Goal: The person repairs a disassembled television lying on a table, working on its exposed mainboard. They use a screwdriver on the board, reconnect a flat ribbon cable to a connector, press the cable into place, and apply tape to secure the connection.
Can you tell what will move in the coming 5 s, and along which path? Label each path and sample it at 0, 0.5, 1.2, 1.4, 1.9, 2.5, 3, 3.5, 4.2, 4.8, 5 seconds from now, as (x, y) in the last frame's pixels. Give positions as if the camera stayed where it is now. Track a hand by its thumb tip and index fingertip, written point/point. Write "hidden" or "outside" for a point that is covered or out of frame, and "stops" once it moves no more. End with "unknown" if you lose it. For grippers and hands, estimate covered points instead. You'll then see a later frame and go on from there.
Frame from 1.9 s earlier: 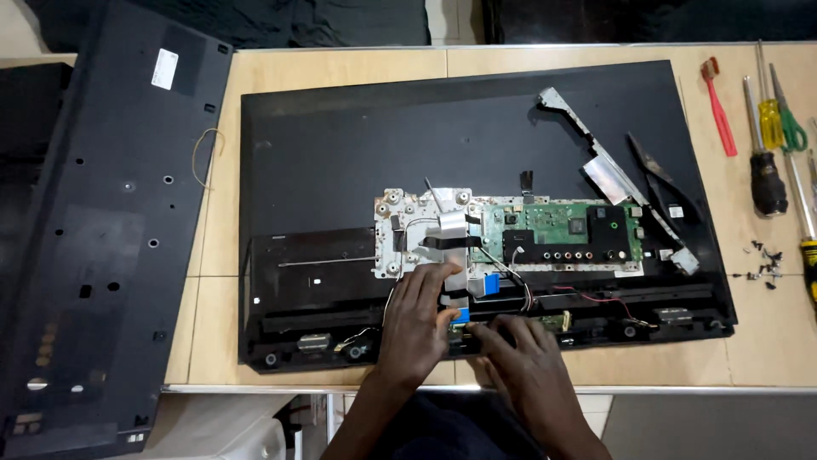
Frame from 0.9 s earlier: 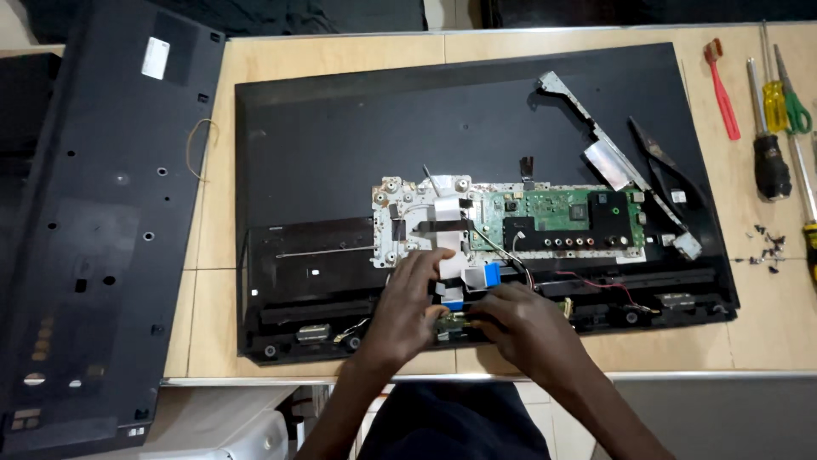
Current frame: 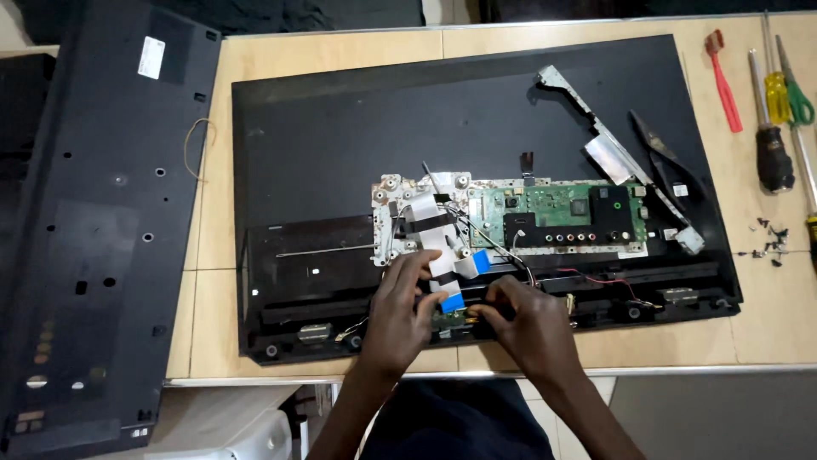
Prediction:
white flat ribbon cable with blue ends: (437, 245) (434, 241) (446, 265) (428, 273) (415, 306) (460, 366) (474, 374) (474, 373) (471, 366) (448, 358) (447, 356)
left hand: (443, 294)/(442, 256) (452, 270)/(418, 237) (456, 286)/(449, 274) (438, 287)/(416, 302) (435, 313)/(439, 310) (457, 382)/(462, 370) (476, 379)/(476, 373) (472, 373)/(478, 369) (453, 320)/(466, 305) (445, 324)/(437, 320) (445, 316)/(457, 313)
right hand: (472, 313)/(492, 307) (472, 310)/(490, 307) (471, 311)/(491, 308) (471, 311)/(492, 312) (477, 309)/(492, 316) (470, 309)/(487, 305) (481, 313)/(493, 315) (474, 318)/(495, 314) (478, 311)/(512, 317) (497, 312)/(498, 314) (516, 326)/(505, 317)

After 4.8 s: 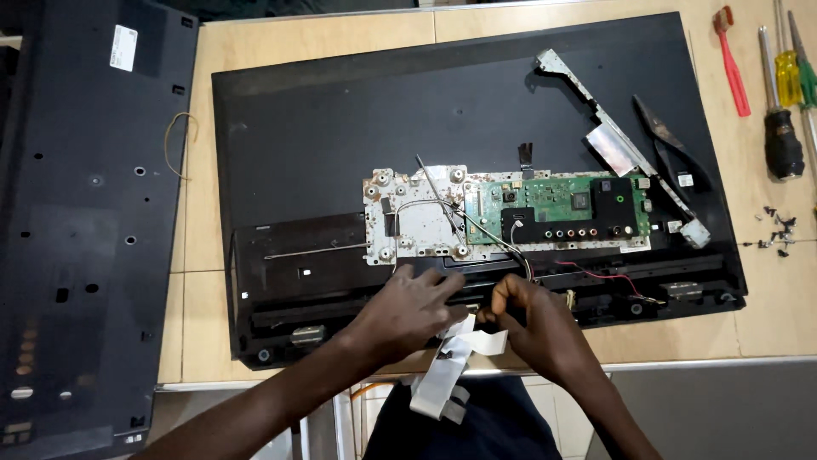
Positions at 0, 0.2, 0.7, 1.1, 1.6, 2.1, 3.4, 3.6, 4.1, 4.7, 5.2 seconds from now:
white flat ribbon cable with blue ends: (449, 362) (448, 359) (448, 358) (496, 378) (503, 363) (497, 365) (499, 364) (493, 368) (492, 369) (483, 361) (483, 366)
left hand: (446, 327)/(438, 322) (445, 318)/(458, 314) (452, 323)/(467, 304) (463, 311)/(462, 298) (458, 312)/(461, 309) (458, 312)/(462, 307) (457, 310)/(464, 302) (451, 311)/(462, 302) (451, 313)/(463, 302) (452, 318)/(468, 319) (431, 315)/(460, 318)
right hand: (499, 314)/(500, 318) (520, 329)/(508, 320) (461, 347)/(459, 370) (489, 348)/(488, 364) (495, 344)/(500, 379) (489, 341)/(490, 374) (502, 338)/(494, 358) (498, 342)/(487, 360) (500, 344)/(498, 371) (488, 333)/(484, 357) (492, 337)/(500, 366)

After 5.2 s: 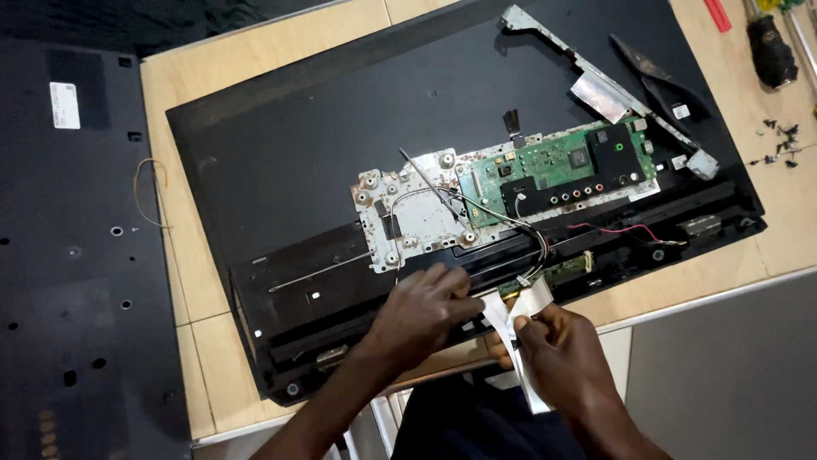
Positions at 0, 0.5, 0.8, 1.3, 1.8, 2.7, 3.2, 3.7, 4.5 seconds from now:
left hand: (451, 309)/(481, 305) (438, 305)/(474, 290) (433, 310)/(477, 300) (438, 312)/(484, 301) (456, 317)/(478, 306) (467, 321)/(485, 311) (477, 303)/(471, 289) (479, 296)/(468, 300) (476, 294)/(471, 300)
right hand: (519, 317)/(533, 345) (519, 317)/(530, 349) (520, 319)/(517, 342) (518, 319)/(513, 336) (517, 319)/(513, 344) (518, 323)/(511, 336) (522, 323)/(506, 332) (519, 325)/(508, 334) (521, 323)/(513, 343)

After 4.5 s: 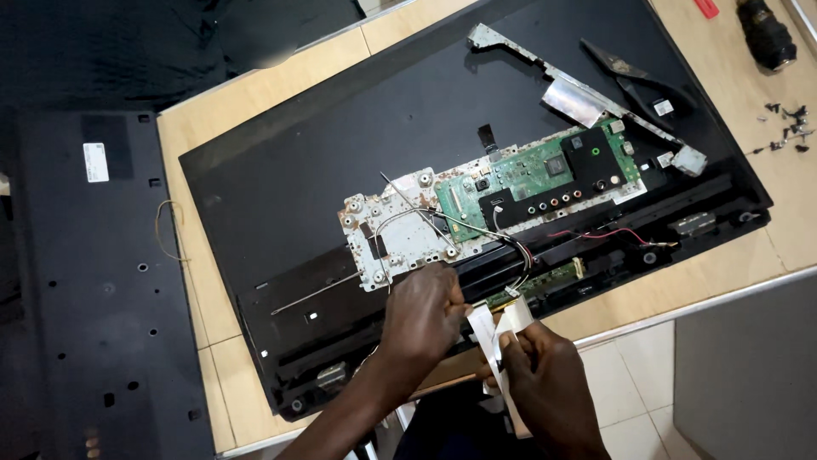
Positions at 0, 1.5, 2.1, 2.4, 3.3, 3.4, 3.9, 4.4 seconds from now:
white flat ribbon cable with blue ends: (498, 364) (498, 349) (496, 351) (497, 357) (500, 359) (497, 360) (500, 365) (525, 379)
left hand: (460, 307)/(451, 314) (483, 309)/(460, 312) (471, 315)/(454, 319) (486, 309)/(456, 315) (479, 313)/(459, 315) (468, 322)/(452, 319) (451, 331)/(450, 319) (457, 337)/(462, 305)
right hand: (502, 334)/(496, 354) (506, 332)/(498, 326) (508, 335)/(497, 338) (507, 335)/(492, 333) (507, 333)/(504, 348) (505, 334)/(503, 350) (506, 339)/(510, 357) (523, 353)/(515, 367)

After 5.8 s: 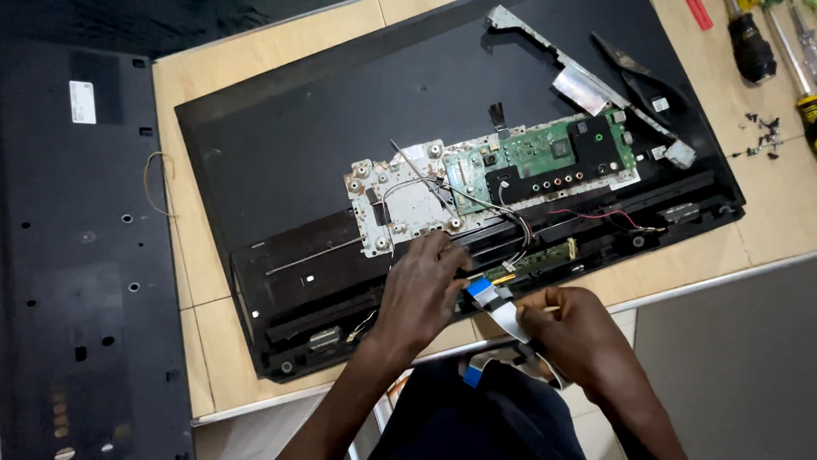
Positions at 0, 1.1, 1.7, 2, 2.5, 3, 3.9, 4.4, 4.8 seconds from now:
white flat ribbon cable with blue ends: (523, 337) (516, 337) (510, 340) (509, 339) (506, 342) (500, 341) stops
left hand: (467, 287)/(468, 269) (459, 292)/(449, 309) (468, 294)/(470, 303) (463, 295)/(469, 306) (466, 295)/(471, 303) (468, 292)/(469, 311) (469, 292)/(470, 299) stops
right hand: (522, 312)/(514, 317) (518, 316)/(504, 325) (516, 315)/(509, 325) (510, 307)/(512, 323) (511, 315)/(513, 327) (504, 312)/(506, 324) (506, 318)/(504, 330) (502, 314)/(503, 327) (494, 306)/(501, 327)

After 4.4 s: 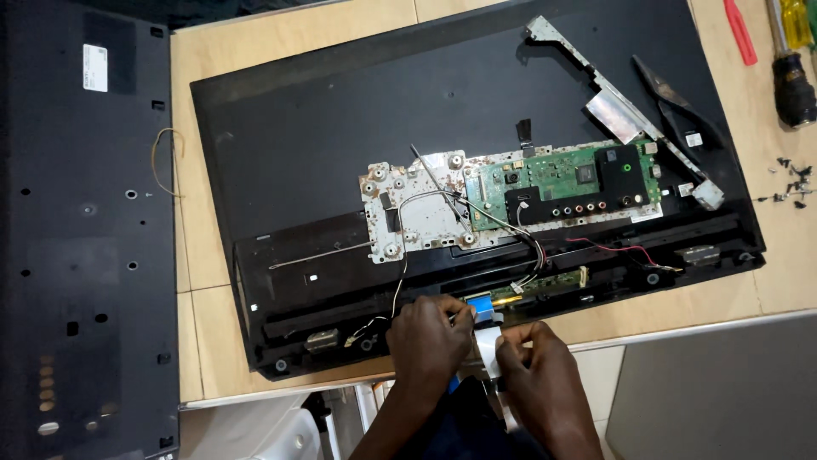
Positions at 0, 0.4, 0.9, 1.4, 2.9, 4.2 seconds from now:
left hand: (470, 311)/(468, 311) (468, 309)/(468, 311) (459, 317)/(469, 298) (448, 326)/(464, 299) (484, 296)/(469, 300) (467, 304)/(453, 305)

